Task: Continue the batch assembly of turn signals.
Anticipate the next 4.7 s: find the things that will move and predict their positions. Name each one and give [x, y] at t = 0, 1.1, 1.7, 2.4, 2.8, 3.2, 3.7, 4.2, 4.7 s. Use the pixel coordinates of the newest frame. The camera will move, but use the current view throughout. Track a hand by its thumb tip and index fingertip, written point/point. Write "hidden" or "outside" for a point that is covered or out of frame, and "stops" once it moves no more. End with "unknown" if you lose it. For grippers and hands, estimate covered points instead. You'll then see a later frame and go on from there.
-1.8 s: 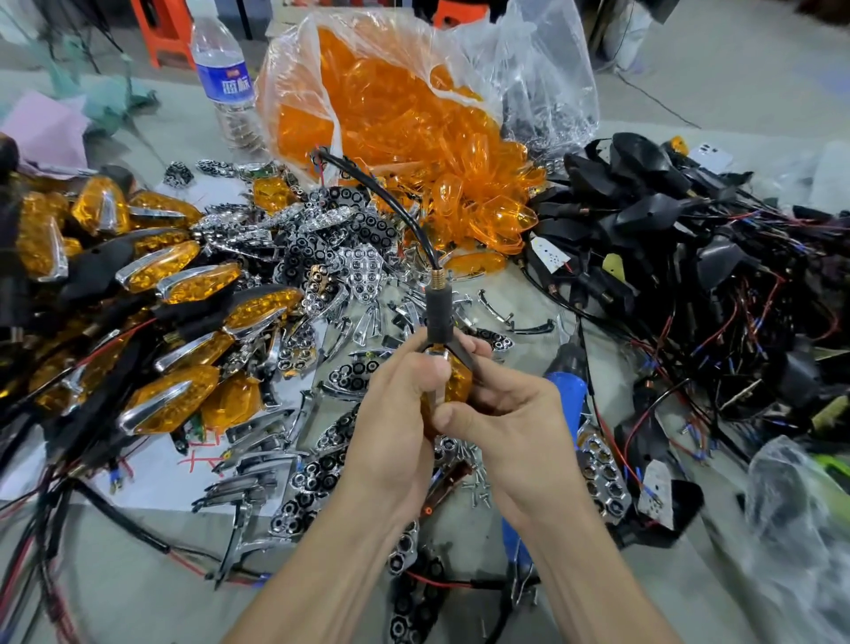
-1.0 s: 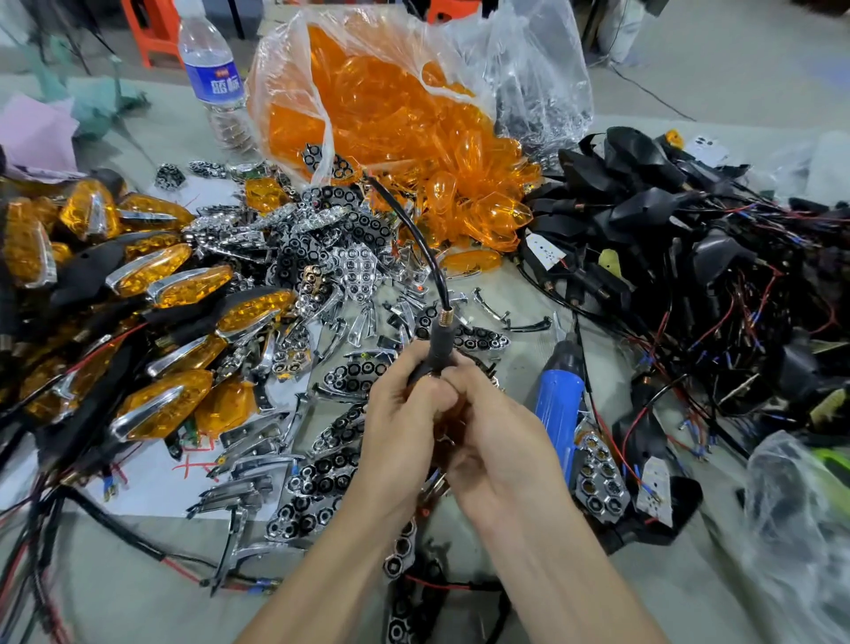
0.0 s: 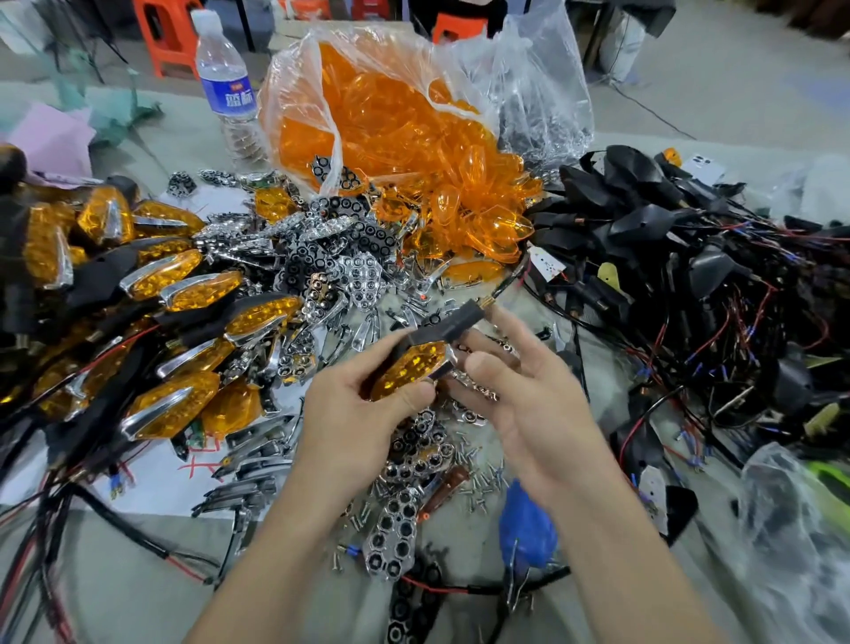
amber and black turn signal with cable: [414, 363] [430, 377] [432, 385] [419, 370] [383, 367] [292, 314] [365, 396] [406, 419] [408, 436]
left hand: [439, 387]/[423, 322] [429, 373]/[435, 335] [412, 329]/[429, 351] [415, 348]/[420, 343] [373, 349]/[403, 350] [275, 289]/[307, 308] [358, 362]/[380, 348] [392, 399]/[421, 382] [410, 417]/[438, 386]
right hand: [458, 364]/[464, 312] [427, 405]/[426, 344] [454, 360]/[427, 396] [464, 366]/[439, 387] [425, 386]/[415, 371] [456, 507]/[449, 490] [482, 484]/[462, 485] [431, 443]/[431, 431] [429, 435]/[428, 429]

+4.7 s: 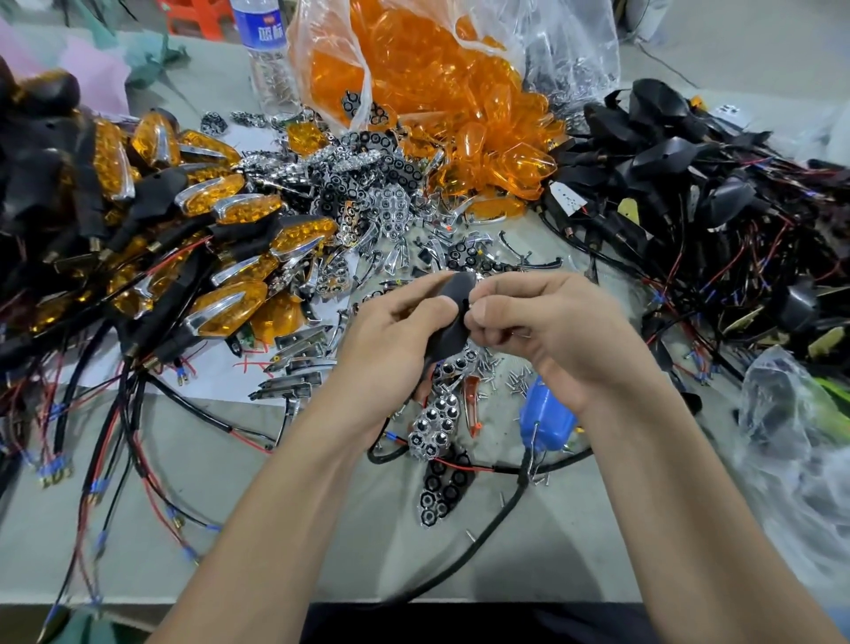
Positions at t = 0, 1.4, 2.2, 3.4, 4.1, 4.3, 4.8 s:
amber and black turn signal with cable: [449, 316] [436, 315] [403, 304] [415, 288] [406, 297] [396, 301] [384, 284]
blue electric screwdriver: [546, 412] [551, 364] [510, 363] [695, 202] [650, 216] [629, 221] [618, 253]
left hand: [451, 298]/[476, 271] [427, 295]/[448, 278] [393, 285]/[415, 292] [406, 271]/[413, 249] [397, 277]/[420, 264] [389, 285]/[417, 270] [403, 282]/[371, 234]
right hand: [466, 319]/[467, 309] [548, 331]/[584, 357] [544, 325]/[485, 314] [580, 230]/[638, 165] [522, 252]/[579, 189] [506, 264]/[561, 203] [532, 257]/[568, 239]

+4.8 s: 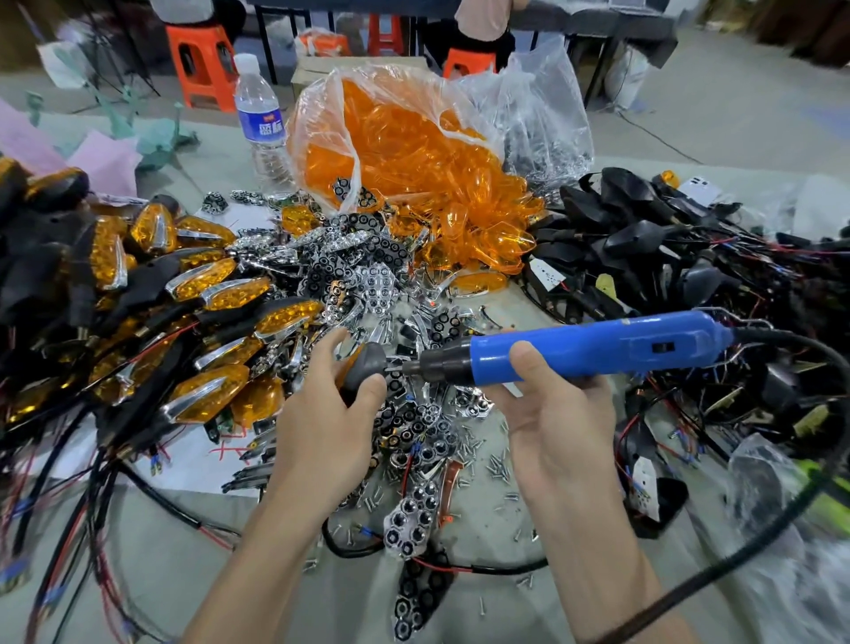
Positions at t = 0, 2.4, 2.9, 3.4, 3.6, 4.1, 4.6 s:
amber and black turn signal with cable: [361, 372] [381, 398] [388, 409] [405, 410] [405, 411] [391, 406] [400, 401]
blue electric screwdriver: [584, 349] [605, 305] [612, 297] [619, 289] [611, 289] [607, 318] [620, 327]
left hand: [379, 371]/[350, 323] [386, 384]/[384, 342] [389, 392]/[396, 348] [406, 392]/[422, 356] [404, 392]/[426, 358] [388, 382]/[401, 355] [402, 381]/[403, 354]
right hand: [503, 350]/[537, 334] [472, 374]/[505, 306] unknown

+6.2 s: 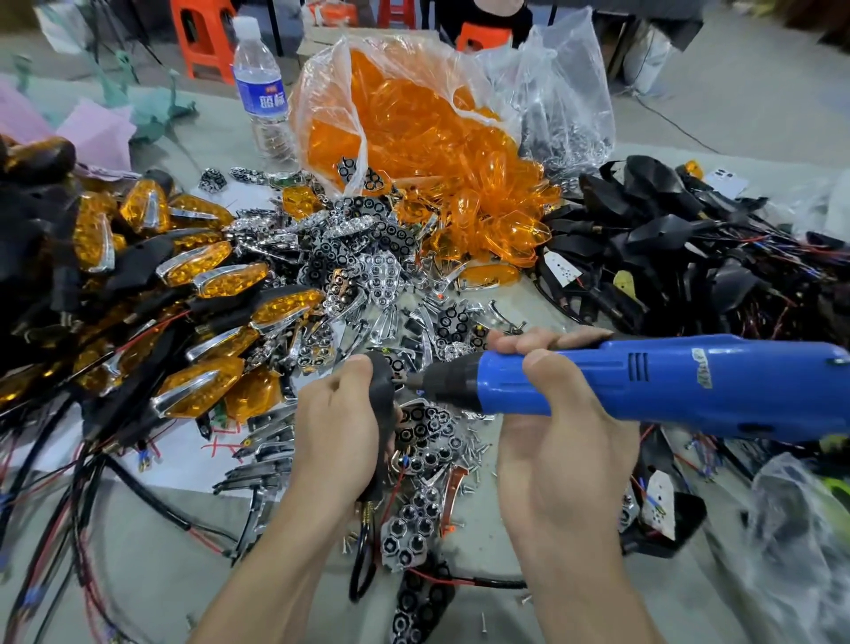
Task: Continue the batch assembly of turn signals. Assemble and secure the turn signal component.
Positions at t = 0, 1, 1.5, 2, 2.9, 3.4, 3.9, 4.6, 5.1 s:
amber and black turn signal with cable: [379, 398] [367, 399] [351, 369] [412, 366] [414, 365] [273, 304] [252, 253] [264, 275] [264, 275]
blue electric screwdriver: [637, 381] [619, 365] [585, 333] [509, 351] [479, 352] stops
chrome multi-hole reflector: hidden hidden hidden hidden hidden hidden hidden [401, 323] [471, 370]
left hand: [363, 359]/[397, 397] [353, 357]/[386, 400] [338, 328]/[378, 339] [394, 353]/[436, 333] [425, 423]/[412, 337] [287, 351]/[255, 257] [259, 279]/[222, 231] [384, 362]/[375, 302] [390, 368]/[415, 347]
right hand: [520, 350]/[520, 335] [489, 384]/[535, 328] [526, 329]/[560, 332] [493, 365]/[537, 348] [429, 369]/[419, 332] [308, 333]/[292, 320] [306, 331]/[281, 298] [371, 334]/[383, 353] [504, 373]/[473, 371]

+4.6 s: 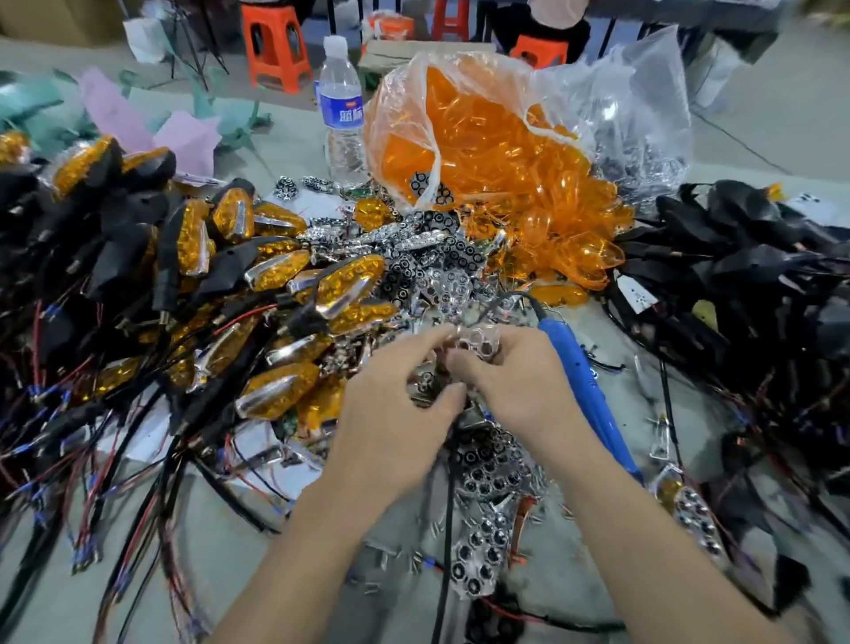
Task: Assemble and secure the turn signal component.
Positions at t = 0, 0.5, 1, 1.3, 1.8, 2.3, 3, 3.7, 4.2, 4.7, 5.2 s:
amber plastic lens: [558, 293] [558, 293] [546, 293] [539, 293] [577, 361] [465, 410] [458, 385] [495, 388] [499, 381] stops
chrome trim strip: hidden hidden hidden hidden hidden hidden hidden [553, 383] [525, 384] [514, 383] [507, 391]
chrome multi-hole reflector: [477, 343] [543, 396] [536, 390] [536, 390] hidden hidden hidden hidden hidden hidden hidden
left hand: [464, 383]/[458, 321] [462, 387]/[495, 370] [440, 371]/[447, 348] [455, 356]/[462, 332] [570, 373]/[599, 357] [463, 394]/[469, 417] [462, 365]/[467, 388] [496, 393]/[503, 367] [500, 382]/[506, 360] [494, 392]/[507, 369] [503, 380]/[501, 372]
right hand: [448, 352]/[461, 373] [580, 402]/[550, 398] [546, 316]/[524, 310] [563, 314]/[540, 288] [545, 395]/[578, 368] [508, 412]/[504, 423] [530, 408]/[517, 417] [571, 390]/[568, 370] [537, 390]/[528, 409] [522, 392]/[507, 414] [505, 401]/[522, 397]

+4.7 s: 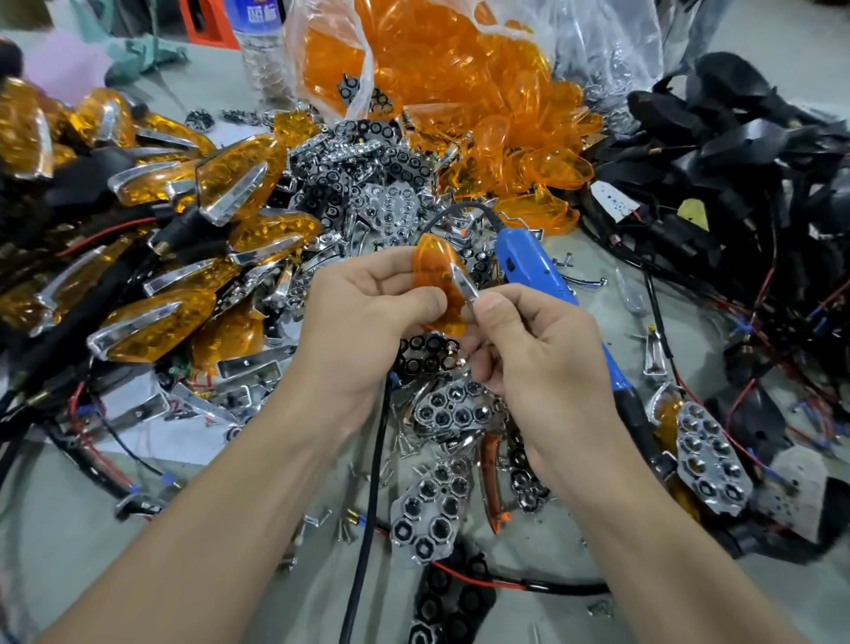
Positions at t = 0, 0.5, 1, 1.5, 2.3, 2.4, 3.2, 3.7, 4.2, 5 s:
amber plastic lens: [441, 281] [440, 280] [441, 281] [500, 330] [485, 413] [485, 413] [485, 413] [485, 413] [485, 413] hidden
chrome trim strip: [466, 285] [457, 296] [452, 297] [507, 341] hidden hidden hidden hidden hidden hidden
black wired housing with white LED board: [614, 202] [614, 202] [614, 202] [614, 202] [614, 202] [614, 202] [499, 207] [426, 286] [469, 331] [370, 279]
left hand: [444, 305]/[456, 267] [452, 283]/[448, 271] [443, 275]/[437, 269] [456, 313]/[454, 254] [454, 329]/[471, 262] [456, 336]/[477, 284] [474, 282]/[454, 223] [443, 305]/[447, 250] [477, 335]/[495, 288] [372, 267]/[386, 251]
right hand: [479, 298]/[460, 325] [453, 305]/[477, 303] [443, 318]/[448, 313] [501, 349]/[507, 344] [506, 351]/[518, 358] [580, 297]/[575, 297] [573, 238]/[575, 215] [455, 272]/[467, 299] [478, 299]/[481, 299] [419, 374]/[402, 322]

